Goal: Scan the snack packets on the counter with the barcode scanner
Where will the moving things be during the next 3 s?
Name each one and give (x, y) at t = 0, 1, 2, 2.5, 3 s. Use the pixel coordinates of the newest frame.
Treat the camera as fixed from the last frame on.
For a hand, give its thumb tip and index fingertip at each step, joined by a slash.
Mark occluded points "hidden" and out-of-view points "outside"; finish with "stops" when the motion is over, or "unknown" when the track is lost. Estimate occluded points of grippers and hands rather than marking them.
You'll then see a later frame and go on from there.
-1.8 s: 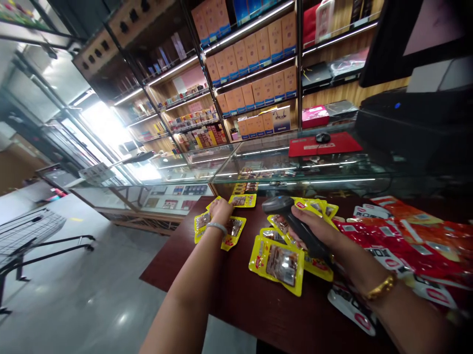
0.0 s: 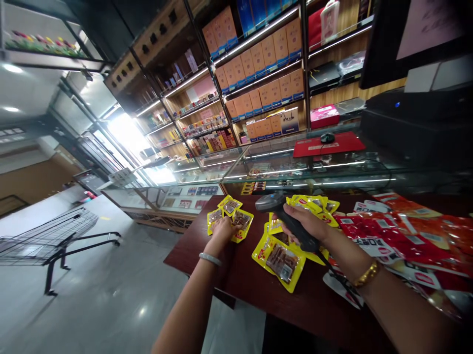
handheld barcode scanner: (285, 217) (278, 223) (257, 225) (273, 221) (274, 222)
yellow snack packet: (241, 224) (259, 231) stops
yellow snack packet: (214, 220) (211, 221) (234, 229) (246, 233) (246, 233)
left hand: (240, 226)/(231, 225) (233, 218)/(225, 216) unknown
right hand: (283, 205)/(274, 220) (276, 213)/(270, 224) (252, 215)/(254, 229) (271, 211)/(267, 223) (271, 213)/(269, 226)

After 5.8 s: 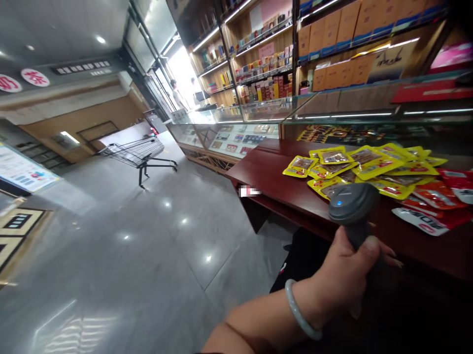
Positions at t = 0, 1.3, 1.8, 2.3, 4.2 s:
handheld barcode scanner: (355, 224) (385, 241) (390, 239) (388, 230) (378, 156)
yellow snack packet: (299, 166) (299, 166) (299, 166) (299, 166) (312, 146)
left hand: (380, 244)/(371, 232) (408, 256)/(409, 255) (420, 258)/(414, 258) unknown

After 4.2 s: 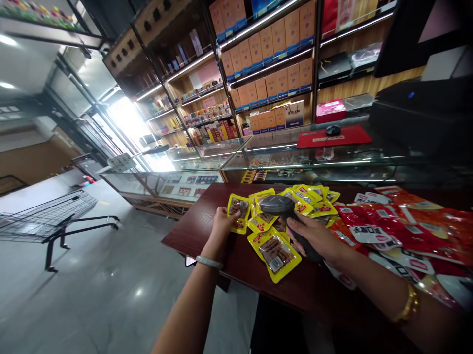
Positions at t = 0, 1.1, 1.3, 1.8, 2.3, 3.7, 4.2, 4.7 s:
handheld barcode scanner: (291, 218) (292, 219) (296, 212) (299, 212) (296, 213) (300, 210) (305, 205) (304, 207)
yellow snack packet: (238, 212) (228, 212) stops
yellow snack packet: (262, 200) (251, 194) (232, 203) (227, 199) hidden hidden hidden hidden
yellow snack packet: hidden hidden (262, 205) (248, 204) (234, 202) (225, 205) stops
yellow snack packet: hidden hidden hidden hidden (260, 200) (265, 194) (257, 197) (246, 199)
left hand: (235, 214)/(226, 212) (239, 200)/(237, 204) (231, 200)/(222, 199) unknown
right hand: (286, 218)/(290, 230) (289, 217)/(292, 229) (293, 211)/(295, 222) (294, 208)/(299, 222) (292, 212)/(295, 222) (295, 207)/(297, 218) (301, 202)/(303, 216) (299, 205)/(299, 215)

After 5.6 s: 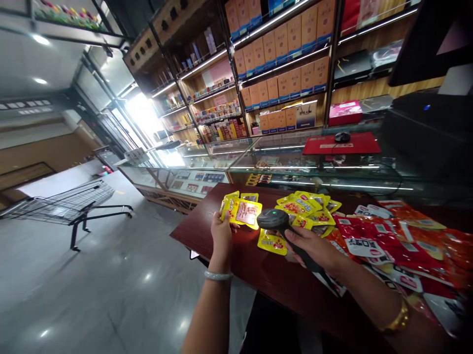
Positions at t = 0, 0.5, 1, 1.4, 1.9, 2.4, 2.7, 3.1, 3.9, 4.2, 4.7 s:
handheld barcode scanner: (285, 231) (301, 219) (301, 219) (299, 220) (300, 220) (299, 221) (300, 220) (312, 211) (318, 207) (318, 209) (305, 217)
yellow snack packet: (279, 222) (279, 221) (274, 218) (263, 213) (252, 190) stops
yellow snack packet: (272, 241) (272, 241) (272, 241) (272, 241) (276, 232) (263, 219) (262, 218) (257, 227) stops
yellow snack packet: hidden hidden hidden hidden hidden hidden hidden (293, 212) (276, 211) (267, 217) (250, 209)
left hand: (229, 210)/(227, 214) (268, 221)/(260, 223) (270, 213)/(262, 215) (258, 211)/(251, 214) (261, 219)/(252, 219) (257, 218)/(252, 219) (254, 216)/(249, 218) (275, 210)/(267, 203) (267, 212)/(264, 203) (268, 230)/(264, 214) (245, 212)/(252, 227)
right hand: (284, 230)/(286, 240) (297, 215)/(298, 226) (297, 215)/(297, 223) (296, 217)/(296, 226) (296, 216)/(298, 227) (296, 216)/(296, 227) (297, 216)/(297, 225) (310, 207)/(312, 220) (316, 204)/(316, 216) (314, 206)/(313, 216) (306, 217)/(306, 227)

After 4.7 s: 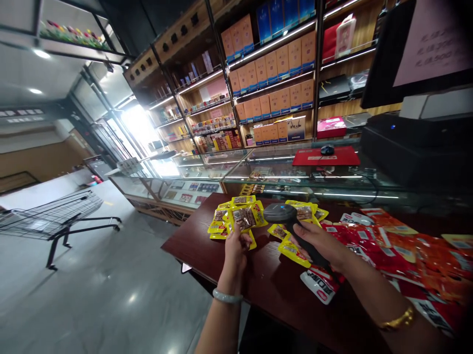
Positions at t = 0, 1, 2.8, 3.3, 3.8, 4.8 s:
handheld barcode scanner: (293, 225) (304, 218) (302, 222) (307, 217) stops
yellow snack packet: (279, 232) (277, 233) (257, 215) (254, 214) hidden hidden
yellow snack packet: hidden (286, 220) (286, 220) (285, 220) (275, 218) (259, 214)
left hand: (238, 221)/(245, 236) (278, 228)/(273, 231) (258, 221)/(244, 212) (271, 216)/(265, 202) unknown
right hand: (293, 224)/(294, 235) (302, 215)/(300, 224) (299, 218)/(298, 227) (302, 213)/(304, 224) (303, 213)/(303, 223) (302, 216)/(306, 226)

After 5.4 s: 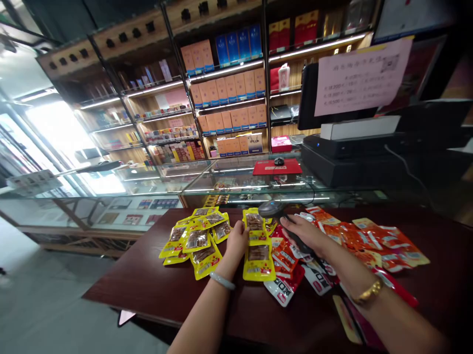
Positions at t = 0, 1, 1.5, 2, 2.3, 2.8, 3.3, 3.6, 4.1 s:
handheld barcode scanner: (282, 219) (284, 233) (282, 233) (279, 237) (283, 232) (293, 223) (296, 223) (296, 223) (289, 229)
yellow snack packet: (254, 224) (225, 226) (217, 229) hidden hidden hidden hidden hidden hidden
yellow snack packet: (259, 262) (259, 262) (251, 252) (245, 237) (226, 228) (219, 231) hidden hidden hidden
yellow snack packet: hidden (253, 218) (253, 218) (253, 218) (253, 218) (262, 216) (248, 237) (254, 261) (254, 261)
yellow snack packet: hidden (265, 228) (265, 228) (265, 228) (265, 228) (265, 228) (265, 228) (262, 217) (250, 219)
left hand: (249, 229)/(247, 232) (232, 225)/(227, 222) (238, 231)/(237, 234) (225, 224)/(227, 226) (210, 219)/(202, 215) (253, 217)/(251, 210) (259, 227)/(252, 215) (258, 222)/(250, 215) (246, 221)/(239, 221)
right hand: (278, 219)/(284, 230) (281, 232)/(285, 243) (280, 234)/(284, 245) (279, 240)/(281, 250) (282, 232)/(286, 245) (291, 220)/(294, 233) (292, 218)/(294, 230) (292, 219)/(295, 230) (288, 228)/(290, 239)

